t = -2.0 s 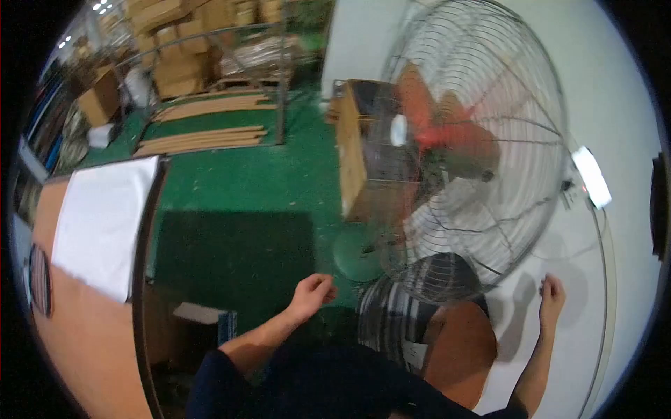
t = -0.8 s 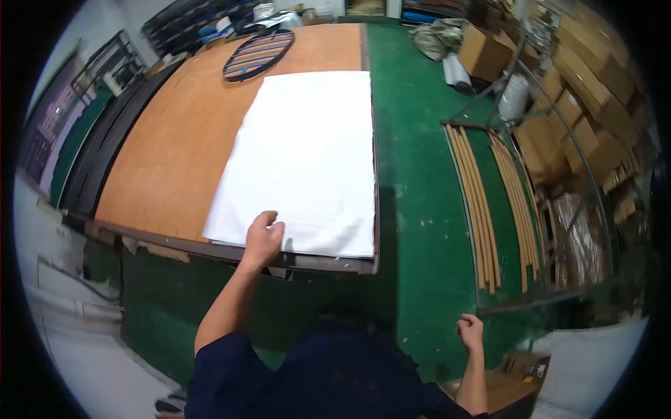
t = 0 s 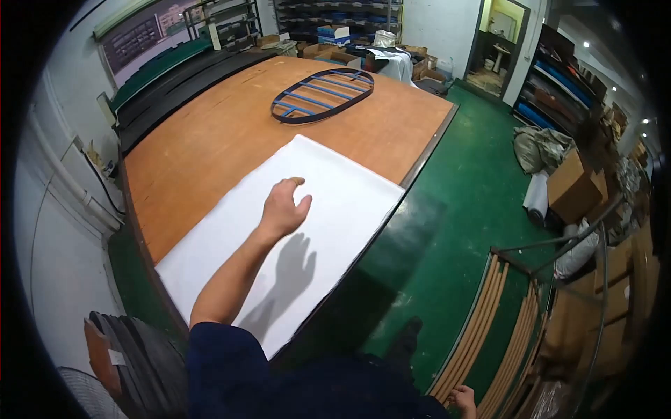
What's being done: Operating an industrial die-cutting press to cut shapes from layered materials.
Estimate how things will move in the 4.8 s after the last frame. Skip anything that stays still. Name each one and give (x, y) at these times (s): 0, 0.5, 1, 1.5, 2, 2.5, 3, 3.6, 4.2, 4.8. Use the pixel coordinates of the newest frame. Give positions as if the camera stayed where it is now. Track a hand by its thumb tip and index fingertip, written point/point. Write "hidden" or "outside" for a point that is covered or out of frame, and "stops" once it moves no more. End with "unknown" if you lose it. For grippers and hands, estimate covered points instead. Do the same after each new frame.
blue oval cutting die with crossbars: (322, 95) (322, 95) (303, 104) (335, 95) (378, 58) (368, 44) (337, 48) (298, 49) (267, 43) (251, 36)
left hand: (308, 197)/(302, 182) (348, 109)/(335, 110) (318, 109)/(318, 118) (341, 103)/(337, 113) (389, 67)/(385, 74) (370, 51)/(366, 53) (337, 54)/(334, 57) (298, 54)/(296, 57) (267, 47)/(265, 49) (250, 40)/(248, 41)
right hand: (456, 391)/(457, 389) (512, 239)/(511, 238) (506, 208)/(506, 209) (495, 169)/(494, 169) (449, 78)/(447, 77) (394, 53)/(391, 47) (350, 53)/(349, 54) (309, 51)/(310, 53) (276, 45)/(277, 46) (258, 39)/(259, 39)

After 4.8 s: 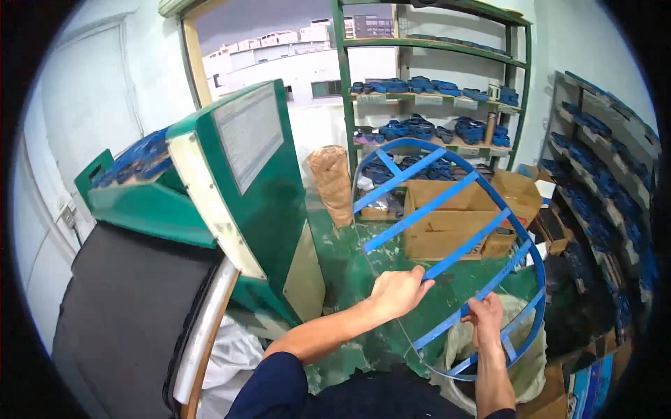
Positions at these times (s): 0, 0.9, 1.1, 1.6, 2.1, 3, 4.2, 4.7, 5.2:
blue oval cutting die with crossbars: (456, 255) (344, 120) (318, 110) (266, 91) (210, 86) (147, 123) (133, 156) hidden hidden
left hand: (431, 283)/(417, 280) (340, 133)/(333, 135) (319, 120)/(312, 122) (271, 96)/(265, 99) (218, 88)/(216, 94) (156, 123)/(152, 126) (130, 145)/(123, 148) (240, 108)/(242, 109) (337, 150)/(338, 153)
right hand: (472, 298)/(476, 297) (361, 139)/(363, 138) (335, 123)/(336, 122) (282, 93)/(281, 92) (217, 83)/(213, 85) (140, 124)/(138, 127) unknown

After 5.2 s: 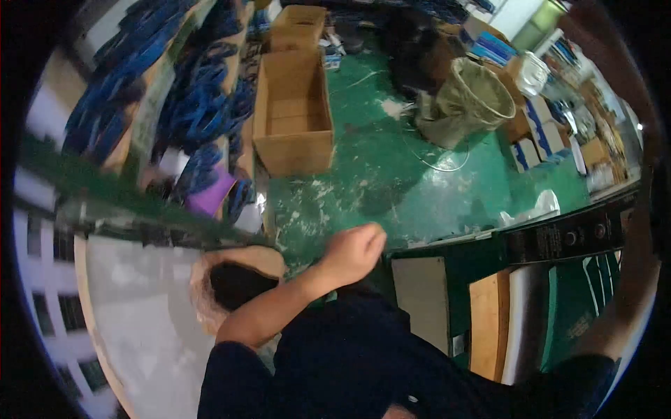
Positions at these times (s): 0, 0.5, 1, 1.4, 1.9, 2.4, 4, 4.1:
left hand: (388, 238)/(380, 241) (352, 152)/(344, 159) (463, 110)/(458, 109) (515, 143)/(513, 142) (545, 143)/(543, 143) (580, 164)/(578, 163) (608, 178)/(607, 178) (609, 181)/(609, 180)
right hand: (554, 15)/outside (418, 34)/(416, 30) (524, 152)/(523, 151) (547, 178)/(547, 178) (577, 163)/(576, 164) (602, 180)/(601, 180) (617, 226)/(617, 225) (616, 227)/(616, 226)

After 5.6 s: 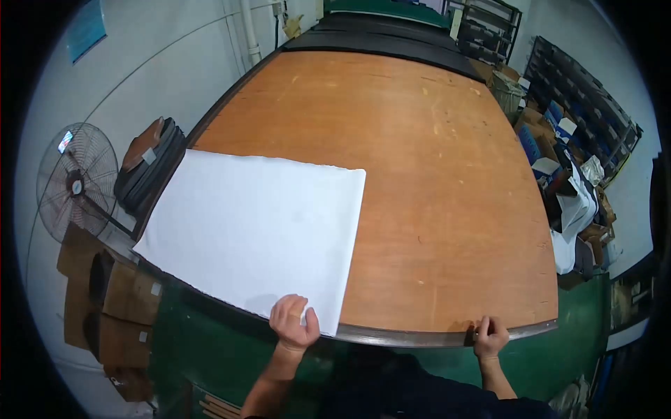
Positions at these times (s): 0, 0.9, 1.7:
left hand: (309, 308)/(305, 300) (342, 220)/(336, 228) (253, 171)/(249, 163)
right hand: (488, 316)/(486, 319) (497, 247)/(496, 257) (401, 186)/(406, 184)

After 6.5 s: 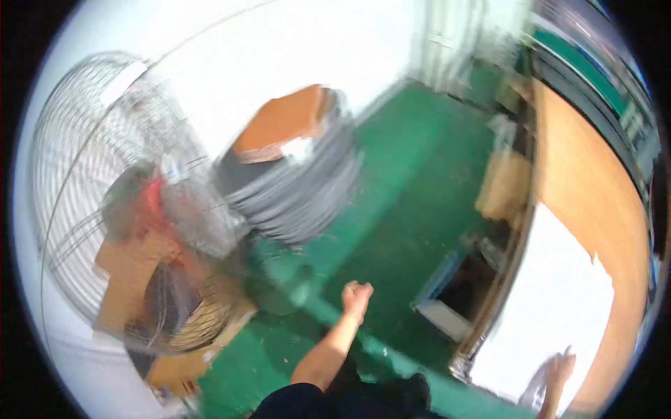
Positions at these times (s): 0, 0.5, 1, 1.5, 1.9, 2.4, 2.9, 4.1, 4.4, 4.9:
white-backed brown leather sheet: (545, 314) (545, 314) (541, 320) (530, 315) (543, 325) (529, 323) (539, 325) (570, 333) (566, 332) (562, 335)
left hand: (362, 287)/(348, 282) (511, 304)/(502, 273) (495, 303)/(476, 282) (541, 331)/(536, 306) (548, 347)/(539, 346) (510, 316)/(506, 297) (490, 304)/(473, 290) (582, 347)/(585, 335) (565, 371)/(569, 357) (546, 344)/(540, 333)
right hand: (552, 347)/(555, 343) (577, 359)/(579, 356) (572, 352)/(572, 348) (576, 347)/(571, 347) (576, 346)/(570, 351) (571, 349)/(569, 347) (573, 348)/(572, 345) (572, 348)/(570, 345) (569, 347)/(568, 345) (580, 337)/(570, 340)

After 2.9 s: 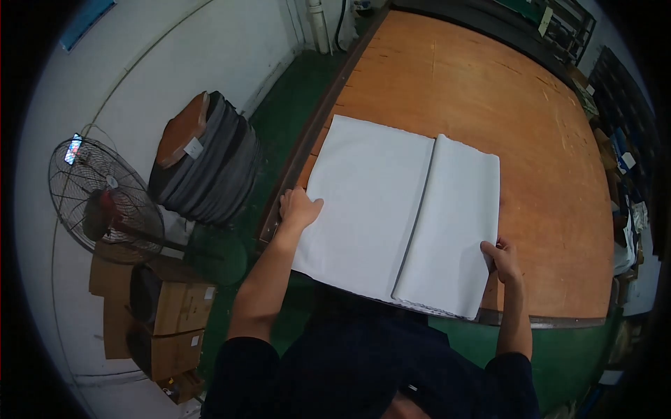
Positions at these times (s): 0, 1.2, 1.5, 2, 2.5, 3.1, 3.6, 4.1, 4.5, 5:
white-backed brown leather sheet: (401, 218) (447, 221) (446, 222) (443, 226) (434, 227) (349, 221) (319, 181) (342, 177) (361, 98) (368, 53)
left hand: (318, 203)/(302, 195) (464, 234)/(464, 218) (468, 271)/(469, 252) (405, 234)/(399, 225) (407, 215)/(407, 202) (343, 201)/(357, 194) (310, 161)/(323, 158) (336, 158)/(350, 156) (351, 85)/(359, 85) (363, 46)/(371, 47)
right hand: (484, 244)/(485, 241) (475, 243)/(475, 240) (473, 242)/(473, 240) (482, 228)/(469, 233) (460, 224)/(460, 220) (378, 228)/(391, 217) (336, 186)/(354, 180) (357, 178)/(371, 174) (374, 92)/(385, 93) (375, 46)/(383, 49)

